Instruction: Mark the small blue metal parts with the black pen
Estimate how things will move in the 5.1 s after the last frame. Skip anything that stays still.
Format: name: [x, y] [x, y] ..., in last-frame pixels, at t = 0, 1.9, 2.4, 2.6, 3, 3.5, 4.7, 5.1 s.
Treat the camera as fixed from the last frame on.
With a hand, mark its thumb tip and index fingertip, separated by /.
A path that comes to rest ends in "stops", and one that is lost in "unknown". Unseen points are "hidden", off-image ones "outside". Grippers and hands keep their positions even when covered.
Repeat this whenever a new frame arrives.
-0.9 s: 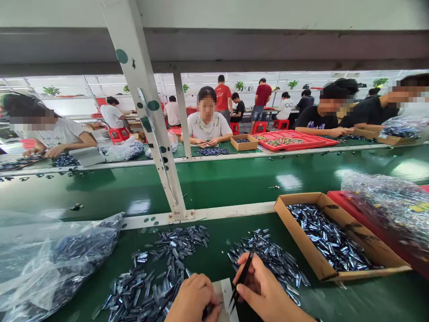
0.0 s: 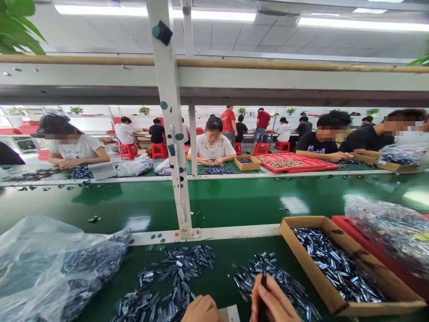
black pen-like tweezers: hidden hidden hidden [253, 286] [248, 303] [250, 303] [248, 299] [248, 295]

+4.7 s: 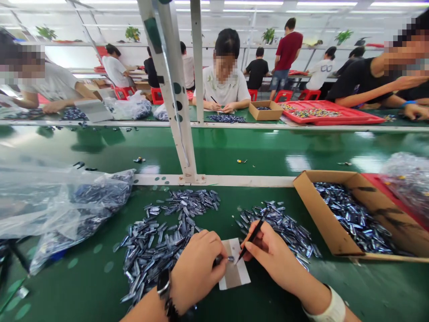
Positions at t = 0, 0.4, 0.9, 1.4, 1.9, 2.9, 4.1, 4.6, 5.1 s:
black pen-like tweezers: [251, 239] [251, 236] [250, 237] [250, 237] [252, 237] [263, 237] [252, 242] stops
small blue metal part: hidden hidden hidden hidden hidden [221, 247] [232, 264] stops
left hand: [219, 259]/[224, 266] [219, 260]/[223, 264] [218, 260]/[223, 264] [219, 260]/[224, 264] [223, 263]/[229, 271] [212, 249]/[217, 255] [219, 263]/[225, 271] stops
right hand: [241, 238]/[249, 238] [242, 236]/[249, 236] [241, 239]/[246, 236] [241, 240]/[246, 237] [244, 240]/[246, 238] [253, 242]/[255, 240] [245, 248]/[248, 243] stops

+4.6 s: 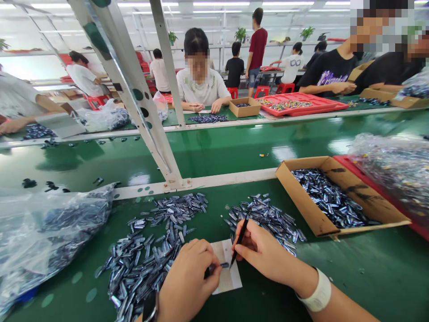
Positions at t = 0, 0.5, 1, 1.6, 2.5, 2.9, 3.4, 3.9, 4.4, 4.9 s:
black pen-like tweezers: [239, 241] [240, 239] [239, 241] [240, 238] [240, 236] [240, 237] [242, 239] [266, 210] [242, 246] [243, 243]
left hand: [212, 269]/[218, 274] [211, 269]/[218, 274] [212, 268]/[218, 276] [213, 270]/[218, 277] [213, 269]/[218, 276] [214, 270]/[222, 275] [214, 272]/[227, 276] [186, 230]/[192, 226] [215, 260]/[225, 262] [213, 268]/[222, 270]
right hand: [235, 248]/[238, 240] [234, 249]/[237, 241] [235, 250]/[237, 242] [230, 243]/[239, 239] [230, 243]/[237, 239] [232, 246]/[237, 240] [235, 247]/[239, 242] [254, 215]/[259, 211] [239, 257]/[239, 248] [239, 254]/[239, 246]

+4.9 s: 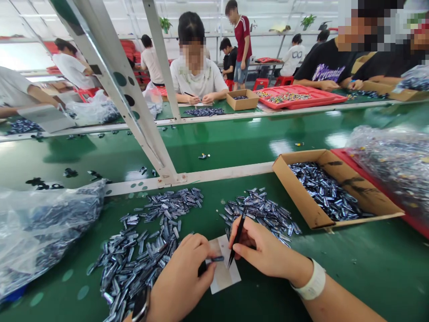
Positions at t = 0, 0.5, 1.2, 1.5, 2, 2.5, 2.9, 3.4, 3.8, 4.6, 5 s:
black pen-like tweezers: [237, 238] [237, 236] [237, 232] [236, 231] [237, 231] [237, 232] [237, 233] [266, 205] [257, 215] [243, 248] [241, 248]
left hand: [208, 263]/[216, 265] [211, 264]/[216, 274] [212, 265]/[216, 276] [211, 264]/[215, 275] [212, 264]/[216, 275] [212, 267]/[222, 273] [216, 266]/[224, 271] [177, 228]/[179, 227] [203, 243]/[206, 248] [212, 269]/[218, 277] [213, 270]/[219, 279]
right hand: [233, 249]/[233, 241] [232, 248]/[233, 242] [228, 237]/[237, 234] [227, 239]/[234, 234] [227, 239]/[234, 234] [229, 241]/[234, 236] [229, 240]/[234, 237] [252, 208]/[258, 204] [250, 218]/[254, 206] [236, 258]/[239, 248] [235, 257]/[236, 251]

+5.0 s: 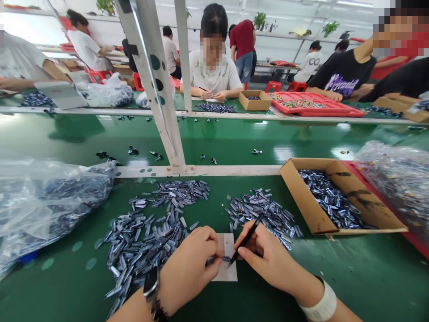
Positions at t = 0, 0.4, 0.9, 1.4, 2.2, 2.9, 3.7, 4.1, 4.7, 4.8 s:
black pen-like tweezers: [245, 241] [244, 241] [245, 236] [246, 236] [268, 222] [286, 238] [264, 230] [254, 233] stops
left hand: [215, 258]/[221, 267] [215, 258]/[221, 267] [215, 258]/[221, 269] [213, 259]/[223, 268] [207, 237]/[214, 236] [220, 264]/[226, 272] [219, 257]/[227, 262] [217, 263]/[225, 261] [216, 260]/[223, 269] [216, 262]/[223, 268]
right hand: [239, 249]/[240, 243] [237, 248]/[240, 242] [238, 238]/[244, 234] [239, 240]/[243, 237] [255, 225]/[263, 222] [271, 243]/[266, 249] [268, 217]/[261, 227] [247, 237]/[250, 224] [244, 238]/[252, 234] [243, 238]/[252, 235]

